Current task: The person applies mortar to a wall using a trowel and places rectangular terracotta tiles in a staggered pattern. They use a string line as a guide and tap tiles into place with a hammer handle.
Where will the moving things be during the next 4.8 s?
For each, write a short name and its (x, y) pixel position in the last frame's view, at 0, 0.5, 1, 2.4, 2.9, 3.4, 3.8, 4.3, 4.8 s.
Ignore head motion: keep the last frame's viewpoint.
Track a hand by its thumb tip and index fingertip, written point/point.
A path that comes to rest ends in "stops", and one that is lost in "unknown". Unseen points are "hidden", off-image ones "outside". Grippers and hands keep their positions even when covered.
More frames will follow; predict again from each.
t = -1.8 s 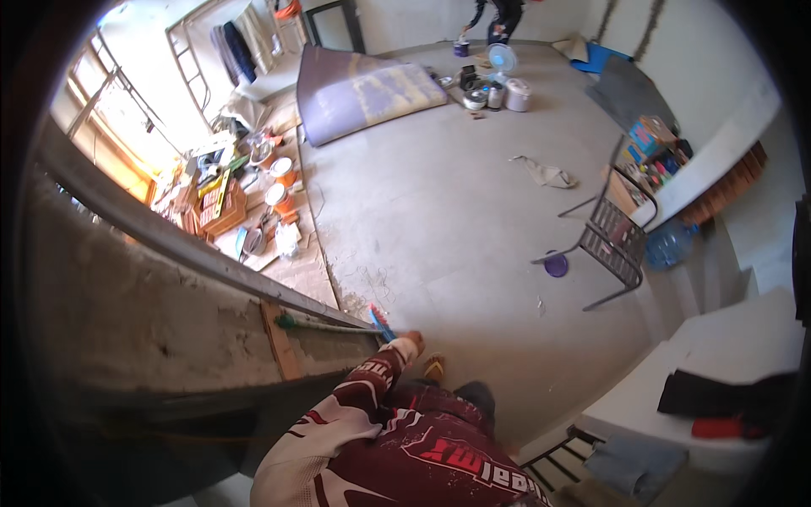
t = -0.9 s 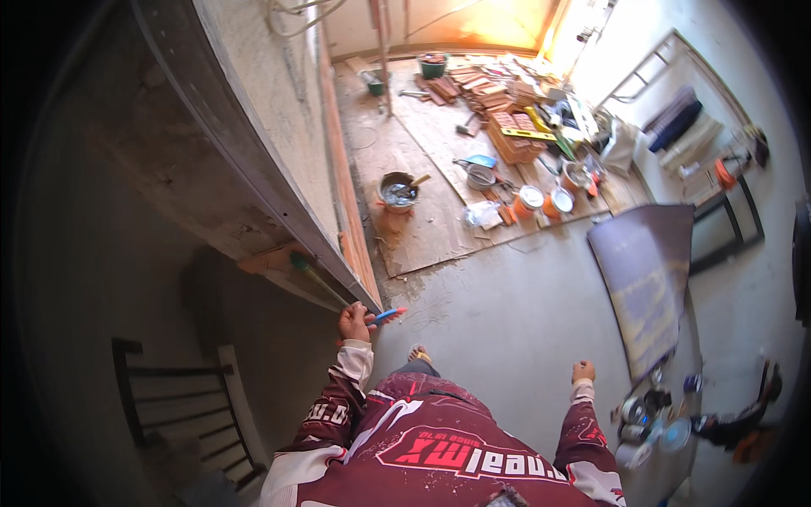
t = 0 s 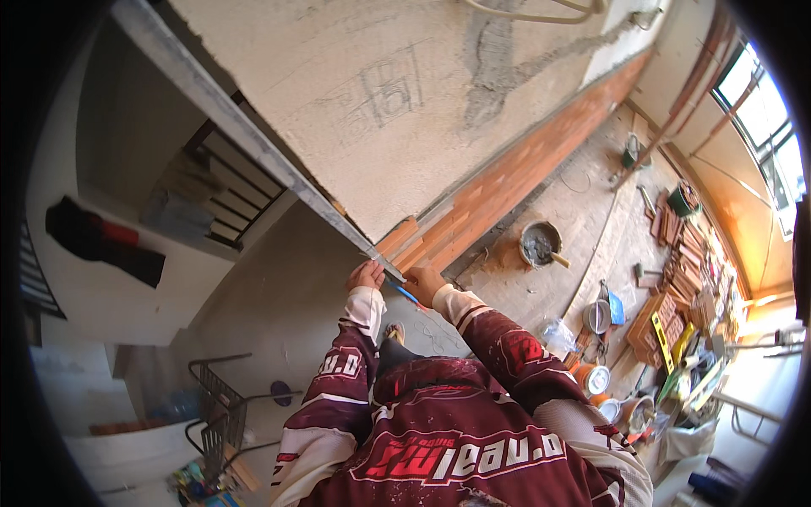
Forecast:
right hand: (405, 286)/(406, 277) (389, 255)/(390, 259) (390, 252)/(390, 258) (380, 259)/(382, 266) (381, 256)/(378, 265) (379, 254)/(383, 261) (381, 252)/(381, 256) (382, 247)/(385, 259) (384, 245)/(387, 254)

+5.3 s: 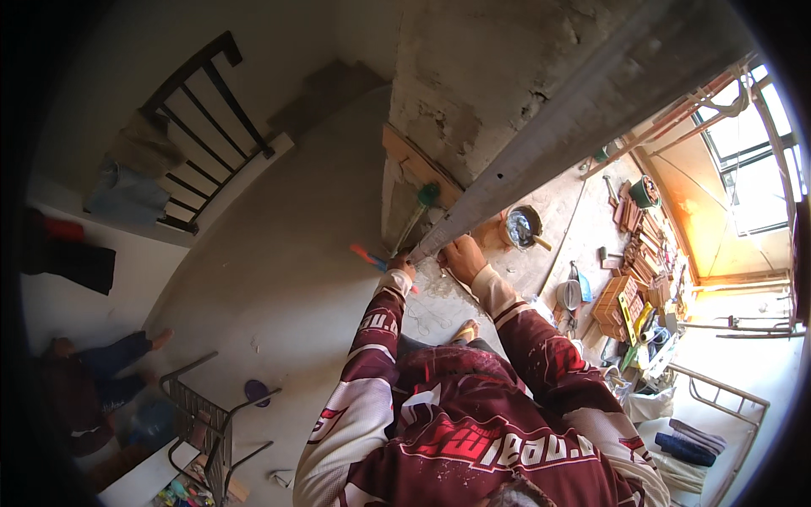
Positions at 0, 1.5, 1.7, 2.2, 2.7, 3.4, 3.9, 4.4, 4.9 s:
white string line: hidden (386, 240) (381, 237) (382, 268) (390, 276) (392, 264) (388, 257) (385, 252) (397, 255)
left hand: (408, 260)/(410, 250) (362, 240)/(359, 240) (355, 239)/(355, 239) (364, 227)/(358, 232) (381, 232)/(379, 235) (367, 225)/(364, 231) (368, 239)/(366, 243) (375, 244)/(365, 246) (388, 238)/(388, 240)
right hand: (443, 240)/(438, 247) (426, 235)/(424, 247) (424, 236)/(419, 251) (422, 235)/(413, 244) (416, 241)/(413, 250) (418, 245)/(414, 255) (414, 244)/(412, 254) (409, 256)/(411, 265) (412, 246)/(410, 257)

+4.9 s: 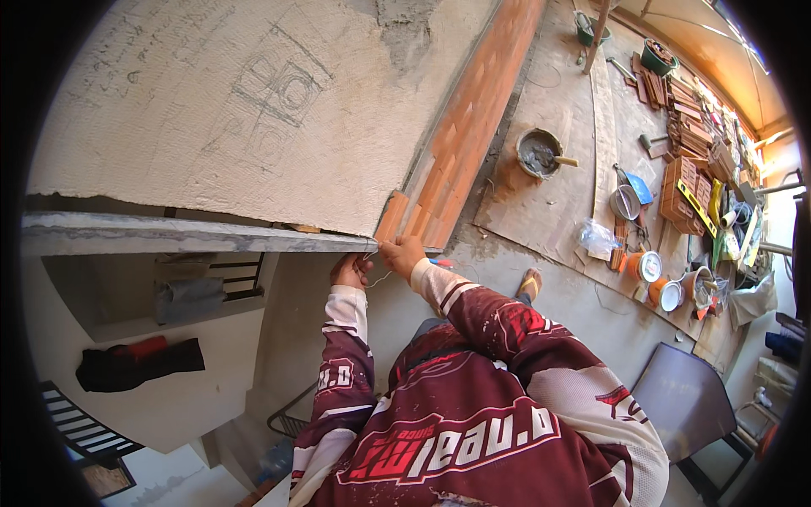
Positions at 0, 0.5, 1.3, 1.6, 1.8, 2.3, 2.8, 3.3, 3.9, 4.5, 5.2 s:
left hand: (355, 248)/(360, 248) (353, 249)/(358, 248) (346, 240)/(355, 242) (352, 241)/(359, 245) (354, 238)/(360, 243) (352, 239)/(360, 243) (348, 242)/(360, 246) (349, 242)/(361, 243) (356, 261)/(355, 263) (365, 269)/(366, 271) (434, 313)/(428, 313)
right hand: (380, 244)/(385, 253) (382, 244)/(386, 250) (381, 247)/(387, 251) (379, 250)/(385, 253) (381, 249)/(384, 251) (379, 250)/(377, 249) (382, 251)/(378, 250) (388, 248)/(384, 246) (447, 257)/(446, 259) (556, 314)/(559, 313) (583, 339)/(584, 339)

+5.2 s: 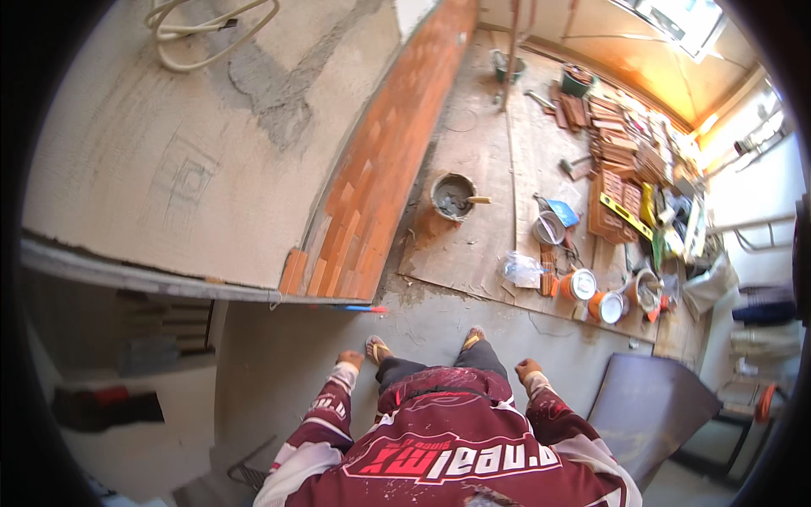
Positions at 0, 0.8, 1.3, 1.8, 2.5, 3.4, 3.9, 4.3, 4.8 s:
long terracotta tile: hidden hidden hidden hidden hidden (589, 121) (566, 114) (543, 121) (505, 126)
left hand: (363, 357)/(358, 357) (399, 335)/(396, 338) (416, 210)/(414, 209) (451, 192)/(447, 194) (478, 100)/(476, 102) (515, 145)/(510, 149) (515, 137)/(513, 138) (523, 129)/(498, 129) (478, 149)/(473, 159)
right hand: (516, 367)/(519, 367) (537, 326)/(539, 326) (551, 278)/(552, 282) (577, 213)/(577, 217) (580, 161)/(584, 165) (577, 132)/(586, 130) (571, 122)/(569, 128) (570, 125)/(561, 135) (524, 103)/(514, 113)

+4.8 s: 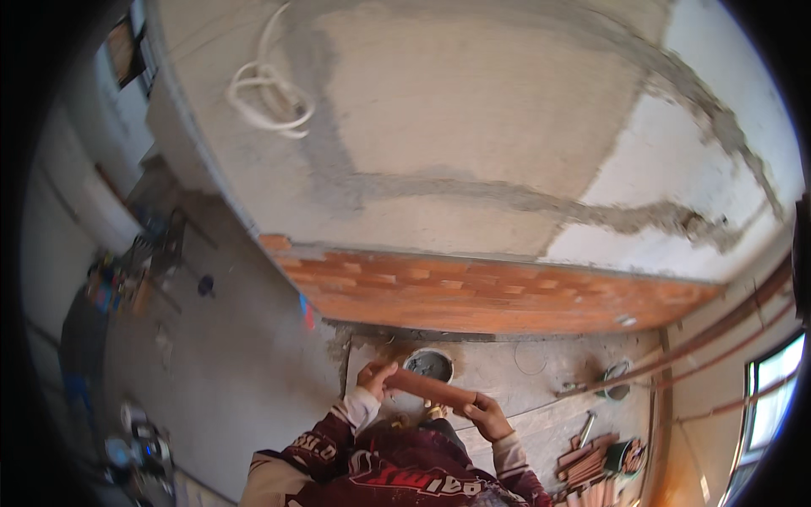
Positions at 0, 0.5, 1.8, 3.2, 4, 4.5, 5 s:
long terracotta tile: (431, 389) (370, 315) (282, 330) (399, 370) (369, 346) (341, 344) (332, 339)
wooden-handled trowel: (425, 391) (425, 391) (425, 391) (435, 407) (416, 406) (425, 395) (320, 274)
left hand: (392, 365)/(389, 364) (338, 323)/(336, 317) (272, 294)/(277, 300) (426, 363)/(427, 368) (388, 320)/(387, 331) (329, 312)/(337, 316) (314, 311)/(323, 314)
right hand: (464, 405)/(457, 397) (404, 309)/(404, 308) (338, 407)/(339, 410) (414, 419)/(415, 423) (404, 430)/(414, 424) (409, 414)/(420, 411) (336, 303)/(337, 290)

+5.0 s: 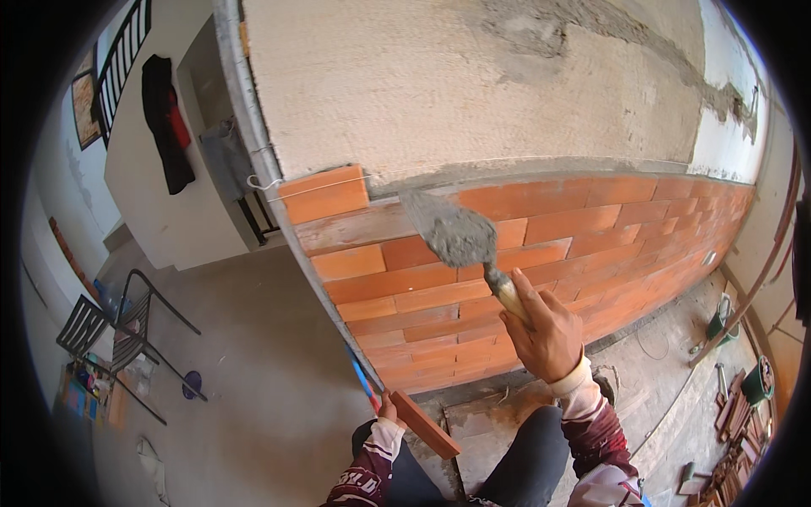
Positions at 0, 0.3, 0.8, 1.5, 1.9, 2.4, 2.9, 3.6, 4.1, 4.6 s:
long terracotta tile: (426, 425) (418, 436) (423, 436) (417, 435) (420, 435) (421, 435) (412, 432) (417, 429) (450, 348) (471, 216)
wooden-handled trowel: (471, 248) (451, 222) (453, 211) (437, 220) (519, 219) (459, 235) (585, 246) (594, 429) hidden hidden
left hand: (382, 389)/(397, 391) (378, 398)/(393, 402) (388, 396)/(396, 406) (383, 396)/(387, 408) (384, 397)/(386, 408) (385, 397)/(389, 404) (398, 396)/(405, 404) (378, 396)/(394, 397) (378, 335)/(405, 320) (405, 232)/(409, 237)
right hand: (512, 316)/(521, 273) (488, 291)/(496, 247) (496, 283)/(494, 237) (529, 277)/(499, 230) (555, 297)/(561, 252) (505, 316)/(512, 270) (605, 326)/(612, 305) (592, 439)/(600, 440) (512, 354)/(509, 337) (554, 210)/(546, 197)

